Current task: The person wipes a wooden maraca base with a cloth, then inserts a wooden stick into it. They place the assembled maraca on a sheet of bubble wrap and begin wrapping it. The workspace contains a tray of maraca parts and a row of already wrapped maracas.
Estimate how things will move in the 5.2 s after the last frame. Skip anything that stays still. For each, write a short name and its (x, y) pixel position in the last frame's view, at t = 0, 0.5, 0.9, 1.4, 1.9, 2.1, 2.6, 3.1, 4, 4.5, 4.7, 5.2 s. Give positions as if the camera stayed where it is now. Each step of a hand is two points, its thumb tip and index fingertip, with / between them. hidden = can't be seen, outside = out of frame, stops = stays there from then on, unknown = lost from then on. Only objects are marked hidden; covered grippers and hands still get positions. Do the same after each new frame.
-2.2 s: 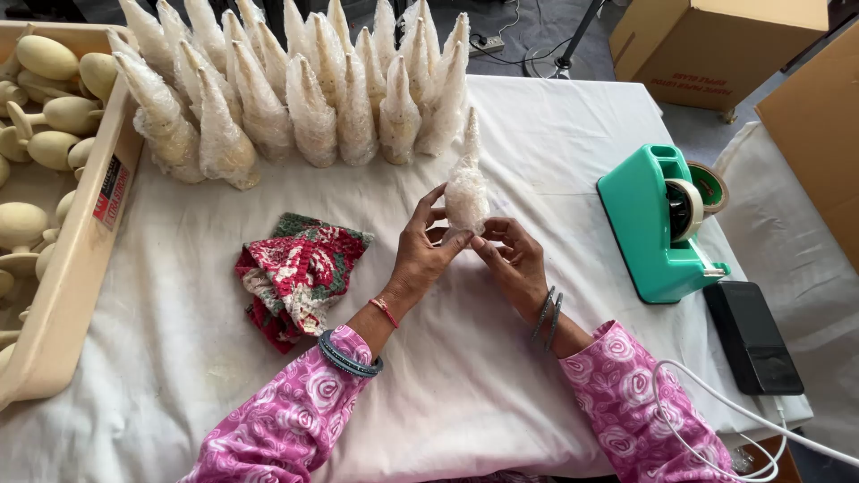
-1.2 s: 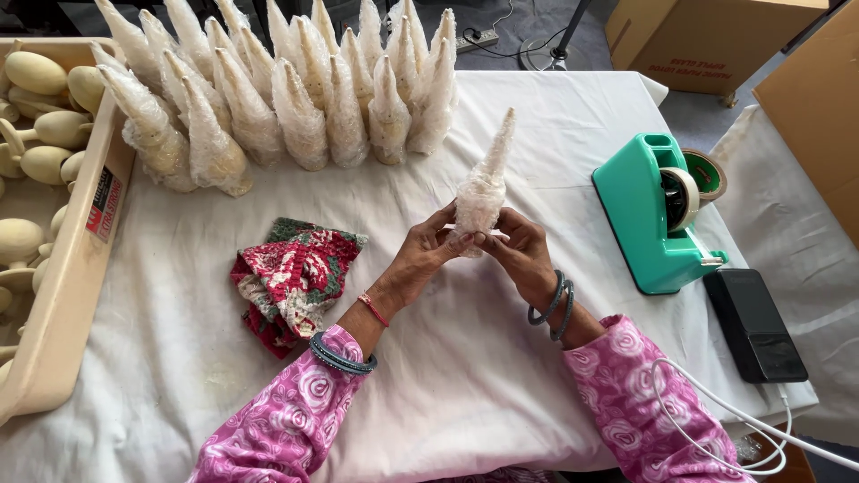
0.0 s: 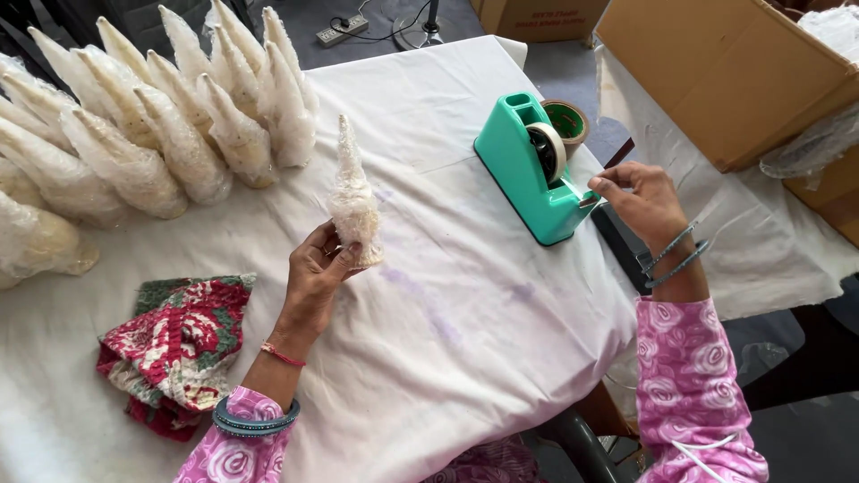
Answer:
bubble-wrapped maraca: (353, 201) (357, 204) (356, 201) (357, 203) (357, 204) (357, 204) (358, 201) (360, 203) (364, 205) (364, 204) (362, 202) (376, 207)
strip of clear tape: (580, 188) (573, 186) (590, 182) (582, 183) (588, 202) (589, 208) (593, 211) (425, 255) (373, 244) (373, 239) hidden hidden
right hand: (596, 180)/(599, 177) (583, 185)/(583, 188) (605, 170)/(608, 163) (586, 182)/(585, 185) (597, 207)/(594, 193) (591, 213)/(603, 206) (592, 211)/(617, 211) (433, 255)/(447, 242) (374, 246)/(397, 232) (374, 240)/(411, 225) (403, 209)/(417, 210) (401, 214)/(382, 195)

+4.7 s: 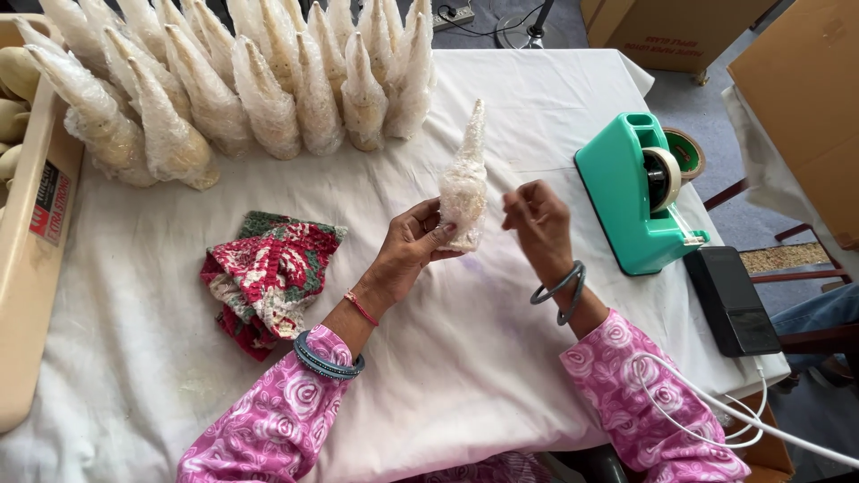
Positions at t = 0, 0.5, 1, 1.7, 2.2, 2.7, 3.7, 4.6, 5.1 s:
bubble-wrapped maraca: (464, 185) (477, 194) (489, 206) (493, 226) (429, 219) (315, 219) (495, 214) (485, 2) (450, 6)
left hand: (453, 224)/(461, 201) (458, 235)/(461, 204) (471, 244)/(463, 213) (496, 269)/(460, 197) (434, 233)/(393, 184) (320, 227)/(269, 169) (457, 268)/(468, 188) (428, 271)/(434, 241) (425, 278)/(433, 244)
right hand: (499, 201)/(510, 206) (502, 205)/(482, 183) (484, 225)/(477, 193) (467, 234)/(485, 201) (463, 243)/(468, 194) (459, 231)/(468, 197) (490, 253)/(493, 228) (460, 34)/(471, 15) (426, 46)/(432, 27)

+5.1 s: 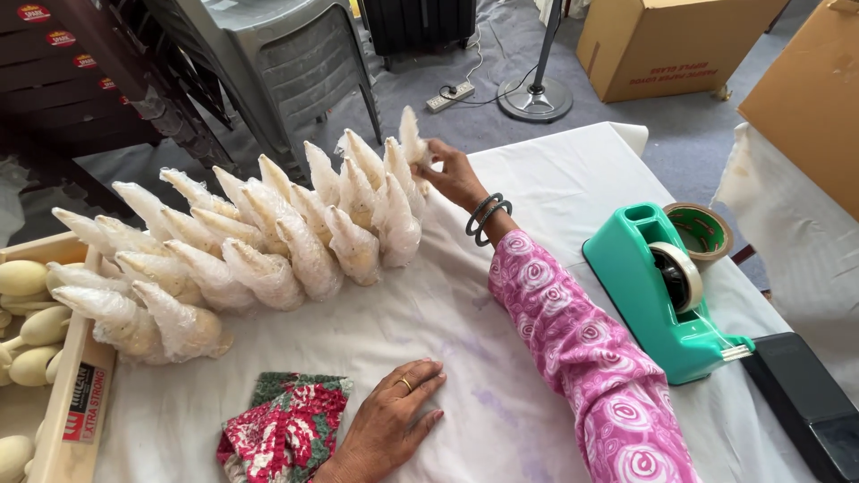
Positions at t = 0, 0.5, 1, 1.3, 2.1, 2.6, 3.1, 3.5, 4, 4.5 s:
bubble-wrapped maraca: (415, 150) (409, 160) (408, 157) (395, 148) stops
left hand: (439, 417)/(442, 376) (436, 416)/(439, 378) (437, 413)/(440, 376) (436, 413)/(438, 377) (436, 409)/(438, 373) (429, 400)/(429, 369) (320, 387)/(313, 357) outside (45, 305)/(12, 281) outside
right hand: (410, 168)/(413, 149) (422, 192)/(420, 146) (416, 185)/(414, 170) (424, 194)/(427, 165) (440, 249)/(439, 226) (452, 348)/(445, 331) (442, 358)/(435, 344) (449, 350)/(444, 340) (445, 356)/(440, 348) (443, 357)/(435, 349)

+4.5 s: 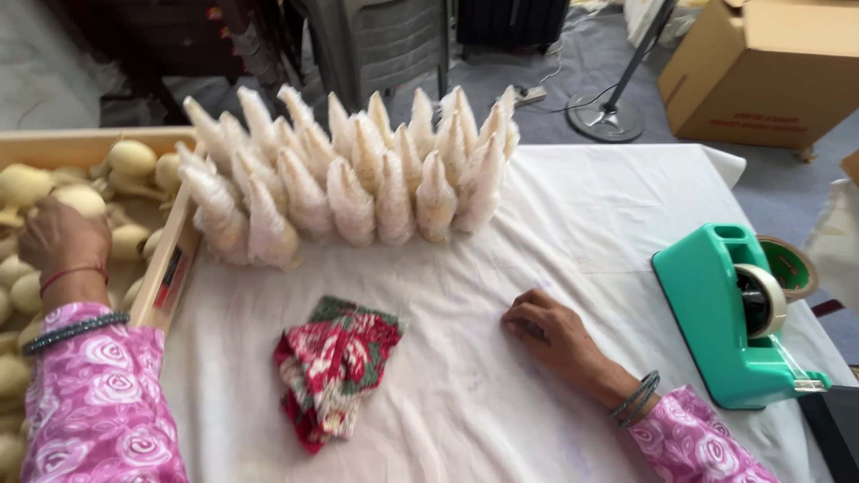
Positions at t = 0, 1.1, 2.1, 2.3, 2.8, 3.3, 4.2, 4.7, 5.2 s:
red, green and white knitted cloth: (336, 366) (393, 347) (572, 308) (574, 313) (567, 331) (574, 333) (571, 330) (567, 320) (565, 324)
wooden maraca base: (77, 205) (374, 271) (551, 334) (531, 314) (543, 313) (550, 317) (546, 312) (542, 309) (535, 307)
left hand: (107, 214)/(60, 201) (401, 288)/(374, 248) (556, 348)/(549, 305) (552, 331)/(538, 295) (562, 332)/(545, 272) (563, 343)/(561, 301) (559, 338)/(554, 295) (554, 335)/(543, 295) (553, 325)/(530, 287)
right hand: (513, 329)/(506, 319) (401, 387)/(394, 343) (572, 309)/(564, 299) (574, 316)/(569, 306) (546, 356)/(554, 308) (548, 347)/(566, 303) (550, 346)/(560, 307) (555, 341)/(554, 306) (550, 349)/(568, 294)

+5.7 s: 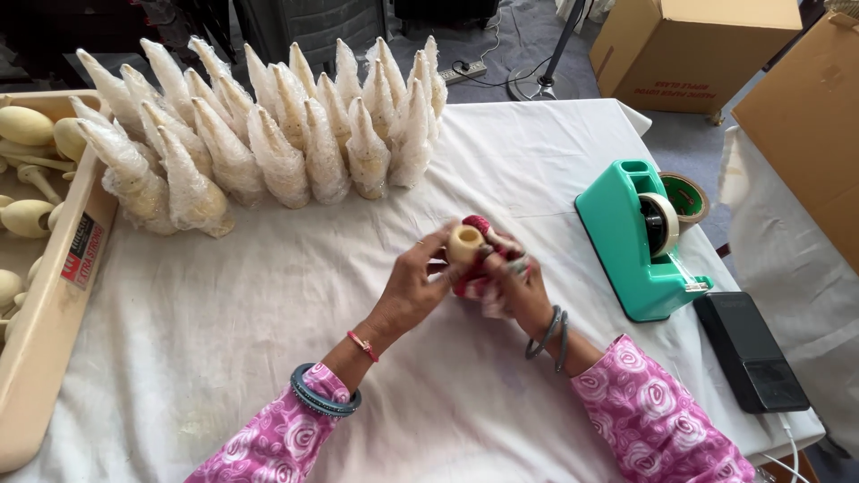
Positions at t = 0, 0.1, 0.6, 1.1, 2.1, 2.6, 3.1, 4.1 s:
red, green and white knitted cloth: (489, 262) (486, 263) (485, 271) (486, 281) (500, 270) (491, 266) (499, 265) (487, 276)
wooden maraca base: (463, 247) (458, 241) (455, 247) (465, 255) (460, 268) (455, 256) (469, 270) (463, 260)
left hand: (469, 264)/(458, 220) (460, 255)/(451, 223) (448, 250)/(455, 224) (459, 264)/(462, 228) (462, 292)/(451, 224) (461, 264)/(455, 234) (479, 293)/(468, 227) (465, 278)/(472, 235)
right hand: (497, 251)/(479, 233) (470, 275)/(473, 231) (474, 267)/(467, 257) (461, 287)/(464, 259) (480, 267)/(479, 249) (475, 264)/(474, 237) (494, 245)/(481, 237) (469, 290)/(461, 268)

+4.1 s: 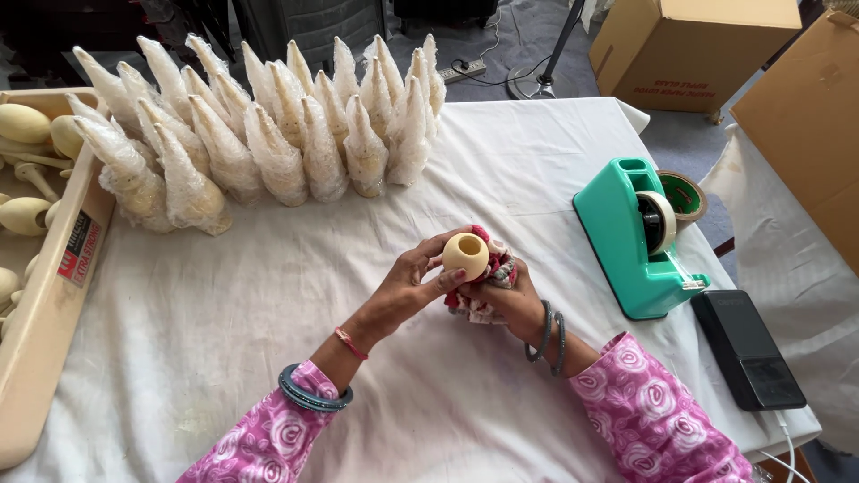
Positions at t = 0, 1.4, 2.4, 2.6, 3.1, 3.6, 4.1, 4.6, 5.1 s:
red, green and white knitted cloth: (489, 274) (498, 258) (491, 262) (476, 272) (486, 276) (493, 268) stops
wooden maraca base: (464, 258) (466, 269) (444, 249) (449, 251) (453, 261) (461, 261) (460, 258) (460, 256) (452, 250)
left hand: (466, 275)/(473, 232) (473, 295)/(471, 243) (448, 253)/(435, 220) (459, 264)/(450, 230) (466, 278)/(464, 240) (456, 268)/(462, 233) (455, 261)/(459, 234) (453, 256)/(459, 230) (450, 255)/(455, 232)
right hand: (470, 287)/(462, 265) (482, 261)/(480, 244) (472, 266)/(477, 239) (450, 291)/(469, 234) (456, 293)/(464, 242) (465, 291)/(464, 257) (463, 290)/(463, 255) (464, 286)/(463, 260) (472, 275)/(470, 252)

